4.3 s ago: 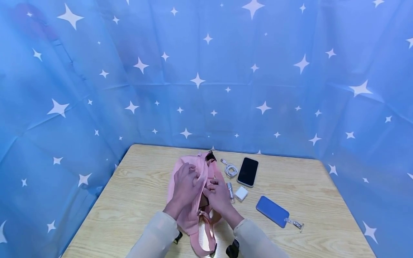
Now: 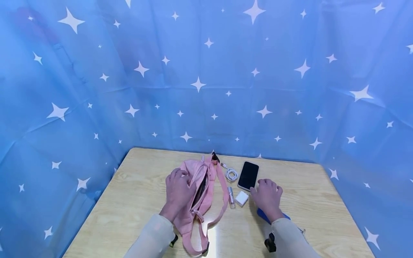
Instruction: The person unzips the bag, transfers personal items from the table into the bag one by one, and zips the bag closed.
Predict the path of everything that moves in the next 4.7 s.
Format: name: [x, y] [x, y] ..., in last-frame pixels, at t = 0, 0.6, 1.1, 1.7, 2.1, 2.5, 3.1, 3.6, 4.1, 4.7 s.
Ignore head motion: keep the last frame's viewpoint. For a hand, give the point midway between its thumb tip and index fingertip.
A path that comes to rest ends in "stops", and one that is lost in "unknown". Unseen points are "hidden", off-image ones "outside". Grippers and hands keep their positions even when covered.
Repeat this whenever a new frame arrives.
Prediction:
black smartphone: [248, 176] [249, 174] [248, 173] [246, 172] [246, 172] [246, 172] [248, 173] [245, 175] [243, 174] [226, 182]
right hand: [261, 186] [255, 183] [252, 185] [255, 185] [256, 182] [257, 182] [256, 184] [257, 182] [256, 179] [240, 187]

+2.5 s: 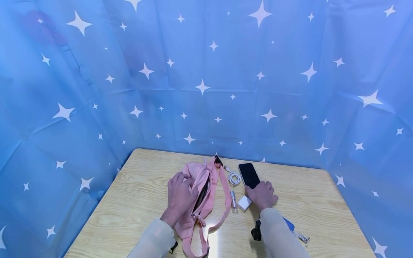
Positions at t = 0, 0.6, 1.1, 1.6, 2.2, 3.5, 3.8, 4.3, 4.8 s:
black smartphone: [249, 176] [251, 178] [248, 179] [246, 178] [228, 187] [211, 188] [209, 194] stops
right hand: [260, 186] [260, 189] [260, 187] [260, 184] [243, 192] [220, 195] [215, 198] [212, 200] [209, 205]

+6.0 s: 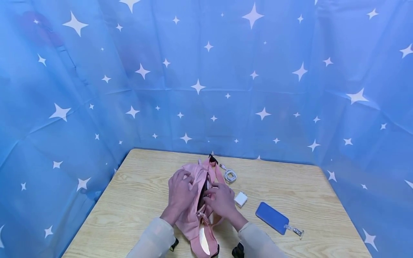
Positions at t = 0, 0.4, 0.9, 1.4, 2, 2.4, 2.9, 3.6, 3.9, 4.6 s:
small silver tube: [230, 196] [230, 196] [230, 196] [230, 196] [229, 194] [228, 193] [227, 193] [229, 189] [231, 186] [225, 183]
left hand: [200, 185] [198, 185] [194, 184] stops
right hand: [210, 196] [226, 188] [240, 187] [240, 195] [236, 195] [235, 197] [235, 199] [236, 196] [237, 194] [230, 190]

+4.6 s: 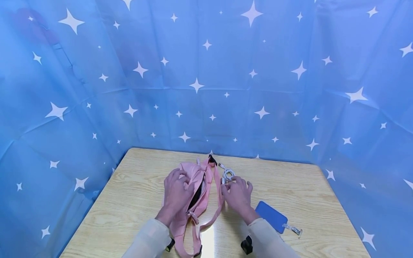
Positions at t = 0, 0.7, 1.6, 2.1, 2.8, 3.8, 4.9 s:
small silver tube: [223, 183] [213, 182] [206, 181] [204, 184] hidden hidden hidden
right hand: [229, 190] [220, 189] [210, 189] [207, 188] [208, 191] [240, 181] [235, 181]

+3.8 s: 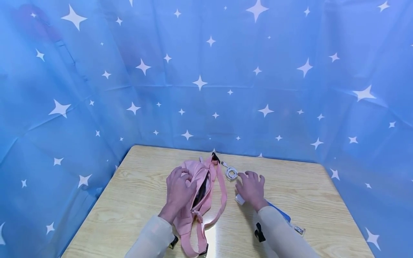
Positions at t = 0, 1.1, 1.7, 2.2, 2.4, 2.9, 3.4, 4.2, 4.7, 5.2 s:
coiled white cable: [232, 173] [231, 173] [232, 176] [232, 178] [232, 179] [230, 179] [224, 183] [208, 183] [204, 190] [205, 188]
right hand: [243, 180] [238, 179] [236, 182] [237, 184] [237, 184] [236, 183] [231, 189] [212, 189] [207, 194] [211, 189]

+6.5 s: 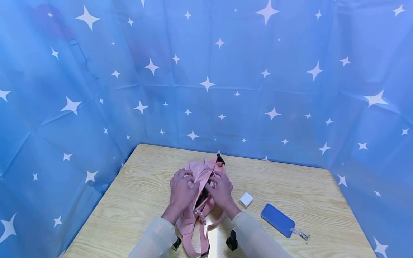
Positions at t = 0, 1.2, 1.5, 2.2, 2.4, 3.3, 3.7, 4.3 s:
right hand: [211, 182] [214, 183] [225, 180] [259, 188] [258, 193] [255, 203] [253, 198] [253, 200]

